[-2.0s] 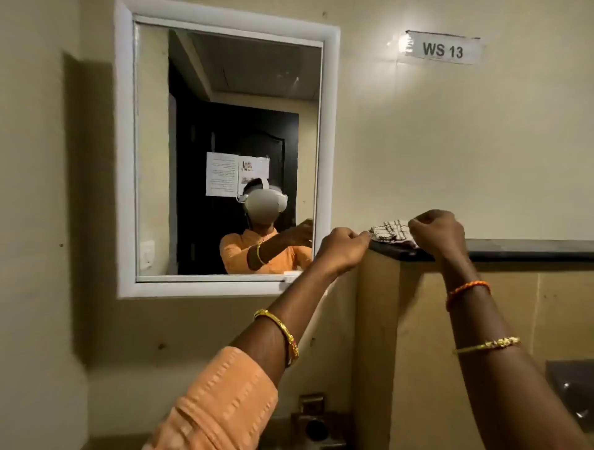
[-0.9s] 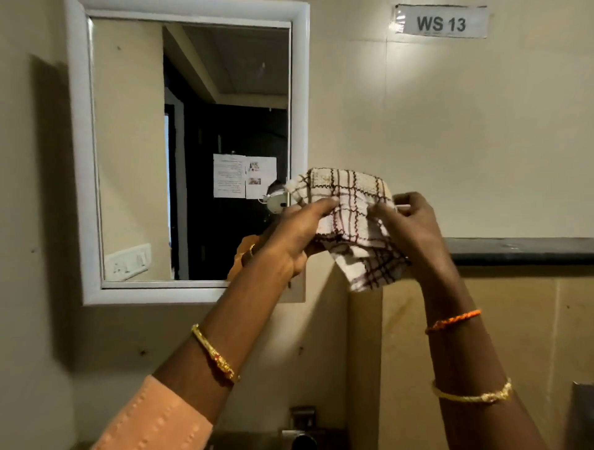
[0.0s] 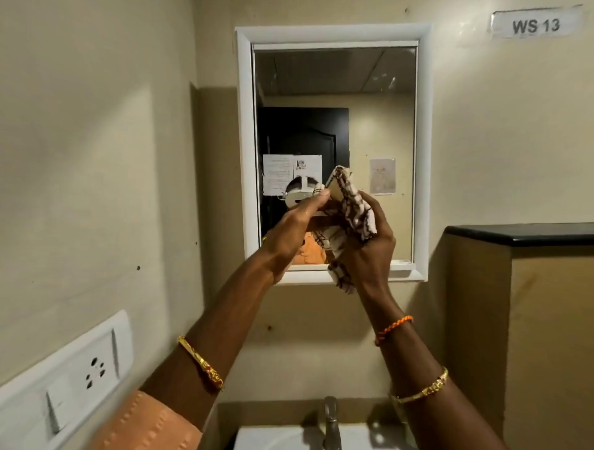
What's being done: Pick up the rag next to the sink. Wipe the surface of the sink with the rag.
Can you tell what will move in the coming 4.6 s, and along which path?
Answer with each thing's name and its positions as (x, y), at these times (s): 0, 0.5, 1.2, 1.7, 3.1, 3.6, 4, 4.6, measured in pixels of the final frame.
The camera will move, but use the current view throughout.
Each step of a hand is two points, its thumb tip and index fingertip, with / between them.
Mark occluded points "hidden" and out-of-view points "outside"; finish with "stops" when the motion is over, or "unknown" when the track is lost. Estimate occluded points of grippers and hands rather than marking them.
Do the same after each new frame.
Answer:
white checkered rag: (348, 218) (333, 372) outside outside outside (288, 446) outside outside
left hand: (331, 190)/(346, 200) (261, 402)/(263, 404) outside outside outside outside outside outside
right hand: (340, 226)/(350, 194) (346, 371)/(340, 361) outside outside/(291, 427) (292, 448)/(289, 424) outside/(270, 426) outside/(232, 437) outside

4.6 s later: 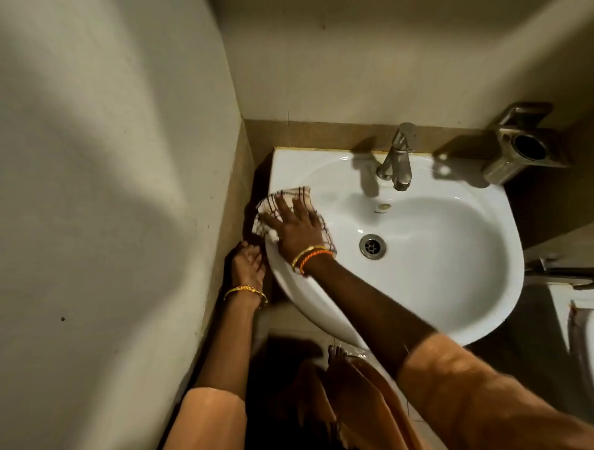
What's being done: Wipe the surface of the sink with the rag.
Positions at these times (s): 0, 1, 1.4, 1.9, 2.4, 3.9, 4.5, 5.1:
white checkered rag: (292, 219) (285, 246) (361, 319) (360, 315) (423, 335) (492, 298) (507, 282) (509, 217)
left hand: (249, 245)/(250, 239) (240, 264)/(260, 252) (285, 274)/(279, 266) (296, 279)/(276, 275) (354, 319)/(311, 319) (461, 344)/(432, 326) (497, 340)/(482, 321) (497, 334)/(485, 306)
right hand: (276, 233)/(263, 205) (266, 251)/(274, 217) (332, 325)/(330, 294) (332, 317)/(326, 298) (386, 337)/(385, 327) (476, 313)/(490, 297) (496, 297)/(498, 282) (489, 240)/(502, 205)

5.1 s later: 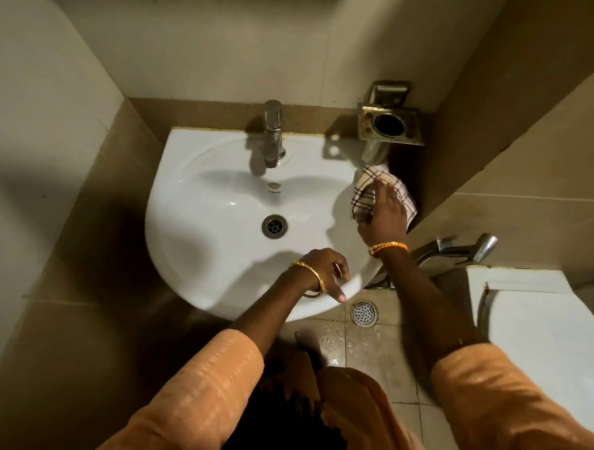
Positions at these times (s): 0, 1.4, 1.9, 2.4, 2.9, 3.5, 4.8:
white checkered rag: (382, 195) (326, 150) (321, 139) (328, 152) (340, 161) (315, 147) (251, 159)
left hand: (344, 303)/(346, 279) (347, 299)/(350, 269) (346, 296)/(343, 271) (192, 233)/(186, 225) (163, 248)/(144, 234) (169, 252)/(148, 232) (163, 200)/(160, 199)
right hand: (365, 218)/(378, 183) (319, 183)/(323, 160) (291, 139)/(314, 125) (306, 169)/(317, 154) (330, 194)/(329, 165) (298, 170)/(292, 141) (225, 175)/(235, 141)

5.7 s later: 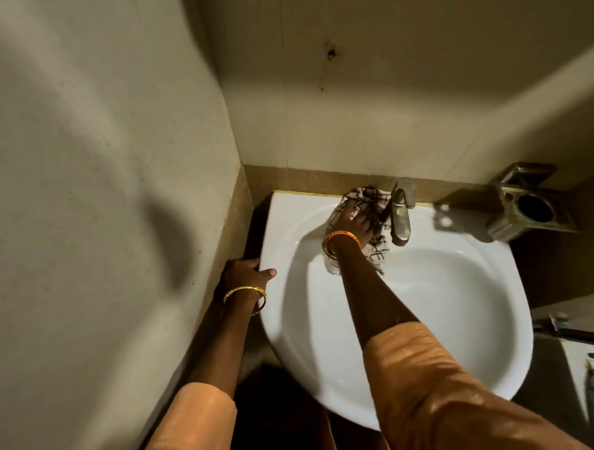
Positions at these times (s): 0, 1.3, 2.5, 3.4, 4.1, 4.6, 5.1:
white checkered rag: (359, 225) (309, 345) (335, 361) (390, 391) (407, 399) (478, 411) (512, 354)
left hand: (276, 271)/(266, 262) (250, 278)/(260, 276) (298, 355)/(286, 342) (297, 358)/(281, 348) (342, 375)/(306, 365) (362, 392)/(319, 370) (397, 402)/(394, 407)
right hand: (337, 224)/(356, 199) (292, 364)/(282, 319) (303, 362)/(303, 332) (356, 395)/(344, 379) (368, 398)/(366, 386) (430, 392)/(431, 396) (465, 364)/(457, 345)

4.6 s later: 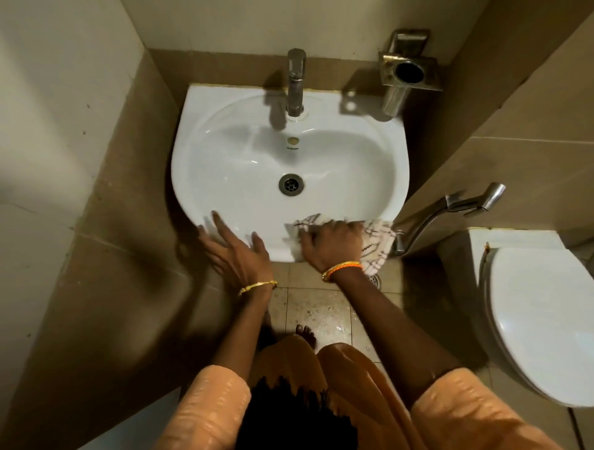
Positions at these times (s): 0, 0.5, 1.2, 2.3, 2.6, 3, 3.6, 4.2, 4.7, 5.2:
white checkered rag: (350, 242) (388, 206) (371, 219) (302, 177) (346, 162) (276, 169) (229, 151) (212, 160) (246, 210) (252, 208)
left hand: (255, 233)/(217, 216) (286, 241)/(287, 248) (283, 235)/(279, 251) (189, 172)/(169, 167) (189, 169)/(167, 166) (189, 168)/(168, 166) (186, 170)/(164, 162) (179, 169)/(159, 157) (182, 165)/(164, 161) (184, 166)/(166, 164)
right hand: (311, 229)/(319, 241) (351, 217)/(351, 208) (349, 218)/(340, 209) (316, 160)/(324, 139) (360, 151)/(380, 135) (292, 155)/(317, 136) (251, 146)/(276, 136) (227, 148)/(241, 131) (239, 207)/(244, 200) (237, 215)/(239, 199)

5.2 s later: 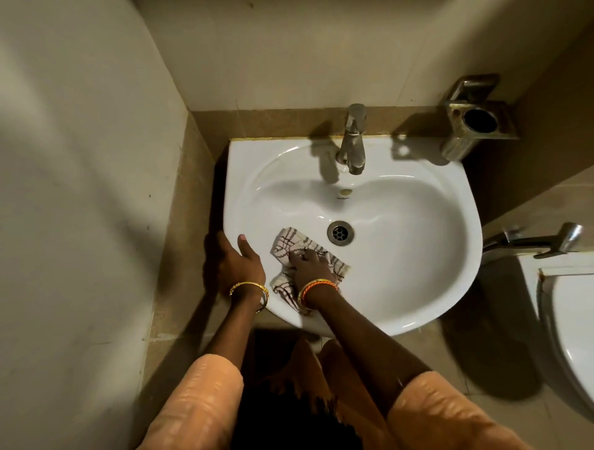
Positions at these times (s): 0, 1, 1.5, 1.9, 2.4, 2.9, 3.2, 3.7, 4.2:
white checkered rag: (306, 266) (315, 254) (358, 253) (312, 240) (357, 259) (271, 233) (270, 265) (406, 285) (449, 232)
left hand: (240, 237)/(218, 233) (240, 236)/(218, 234) (240, 237)/(217, 233) (240, 238)/(218, 234) (239, 239)/(218, 233) (242, 229)/(223, 228) (234, 226)/(230, 227) (280, 272)/(236, 272) (304, 304)/(268, 289)
right hand: (293, 277)/(290, 257) (310, 256)/(305, 233) (344, 252)/(341, 231) (297, 240)/(309, 209) (342, 268)/(335, 242) (255, 218)/(255, 206) (254, 263)/(252, 245) (384, 288)/(382, 273) (425, 250)/(429, 218)

